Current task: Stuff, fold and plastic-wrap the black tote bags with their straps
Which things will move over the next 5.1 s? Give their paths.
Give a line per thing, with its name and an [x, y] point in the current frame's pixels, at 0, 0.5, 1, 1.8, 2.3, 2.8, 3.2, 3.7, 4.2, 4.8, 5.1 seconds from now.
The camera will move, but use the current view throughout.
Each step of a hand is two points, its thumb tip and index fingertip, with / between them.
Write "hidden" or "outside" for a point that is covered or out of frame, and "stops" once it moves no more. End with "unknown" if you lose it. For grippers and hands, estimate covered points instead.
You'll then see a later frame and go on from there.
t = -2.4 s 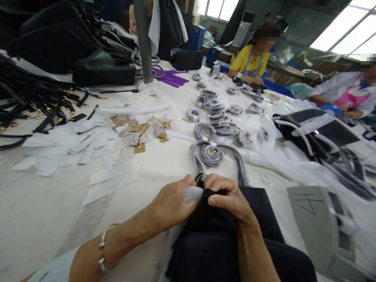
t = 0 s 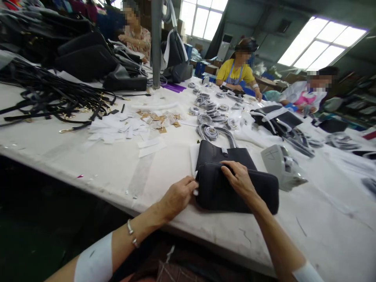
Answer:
black tote bag: [232, 179] [230, 182] [230, 179] [233, 184] [229, 185] [232, 181] [232, 181] [232, 184] [228, 184] [229, 186] [228, 187]
white foam sheet: [194, 166] [193, 174] [196, 180] [198, 198] [196, 187] [212, 172] [208, 173] [198, 182] [198, 181] [194, 190] [194, 194]
left hand: [193, 189]/[202, 191] [189, 172]/[193, 174] [201, 154]/[200, 156] [205, 159]/[206, 157] [200, 168]/[204, 166] [213, 187]/[218, 180] [204, 172]/[210, 169] [199, 166]/[197, 165] [202, 168]/[197, 165] [197, 152]/[196, 161] [198, 156]/[191, 164]
right hand: [222, 167]/[220, 165] [216, 162]/[217, 174] [216, 164]/[219, 175] [210, 155]/[212, 155] [214, 163]/[218, 170] [219, 166]/[218, 170] [218, 165]/[217, 169] [216, 164]/[217, 170] [214, 163]/[217, 170] [200, 161]/[198, 160] [199, 165]/[192, 166]

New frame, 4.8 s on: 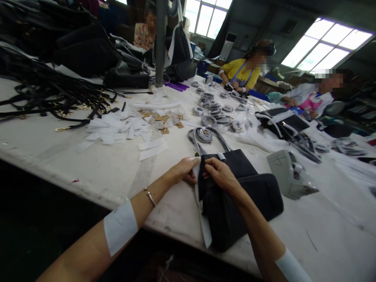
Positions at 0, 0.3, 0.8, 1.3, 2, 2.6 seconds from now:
black tote bag: [237, 196] [236, 196] [225, 188] [224, 186] [220, 190] [219, 190]
white foam sheet: [200, 200] [199, 203] [183, 187] [183, 187] [181, 171] [182, 168]
left hand: [202, 157]/[200, 166] [203, 160]/[195, 168] [189, 149]/[186, 144] [175, 185]/[182, 185] [181, 197]/[188, 200] [187, 192]/[183, 197]
right hand: [205, 166]/[203, 165] [204, 171]/[197, 172] [211, 173]/[210, 173] [209, 172]/[209, 175] [211, 163]/[215, 177] [204, 163]/[207, 174]

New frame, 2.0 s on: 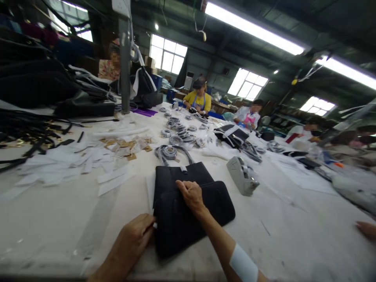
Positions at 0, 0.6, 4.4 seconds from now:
white foam sheet: [150, 196] [151, 192] [151, 175]
left hand: [150, 225]/[158, 226] [156, 218]/[153, 226] unknown
right hand: [178, 181]/[185, 194] [173, 182]/[178, 193] [205, 186]/[209, 195]

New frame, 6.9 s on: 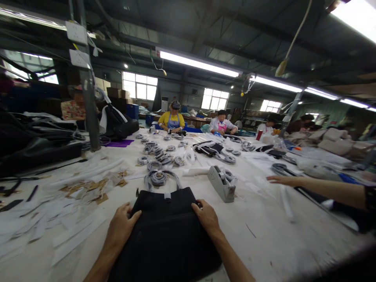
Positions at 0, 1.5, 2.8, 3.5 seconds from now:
black tote bag: [169, 235] [170, 236] [172, 233] [178, 240]
left hand: [138, 210]/[133, 213] [141, 203]/[142, 197] [144, 201]/[142, 203] [145, 202]/[138, 210]

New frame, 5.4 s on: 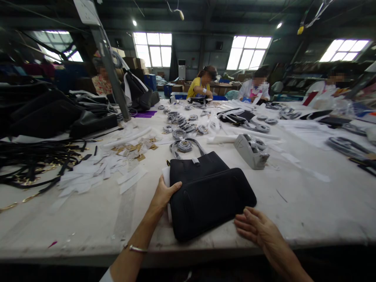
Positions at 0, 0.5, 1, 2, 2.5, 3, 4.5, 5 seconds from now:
black tote bag: hidden [221, 196] [247, 179] [210, 186] [203, 184] [205, 186] [201, 191] [200, 190]
white foam sheet: hidden [181, 199] [229, 182] [179, 194] [173, 189] [174, 189] [166, 191] [167, 189]
right hand: [244, 211]/[244, 212] [244, 217]/[236, 221] [269, 180]/[259, 183] [217, 208]/[209, 207] [194, 216]/[184, 195] [189, 215]/[185, 209] [166, 172]/[171, 169] [167, 171]/[172, 172]

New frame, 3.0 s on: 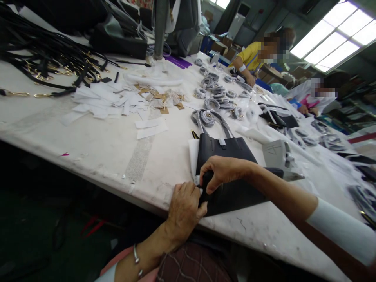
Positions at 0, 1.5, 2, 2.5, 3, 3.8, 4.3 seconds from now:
black tote bag: [232, 176] [227, 179] [222, 176] [221, 183] [223, 183] [222, 183] [218, 175]
white foam sheet: [193, 161] [188, 161] [188, 158] [180, 162] [187, 145] hidden hidden
left hand: [201, 202]/[200, 200] [197, 200]/[201, 192] [205, 205]/[200, 189] [191, 198]/[189, 198] [194, 166]/[185, 160] [196, 157]/[186, 153] [197, 152]/[182, 140]
right hand: [209, 197]/[202, 187] [190, 139]/[193, 139] [187, 138]/[191, 142] [187, 138]/[191, 142] [261, 164]/[255, 165] [261, 182]/[255, 183] [255, 176]/[252, 181]

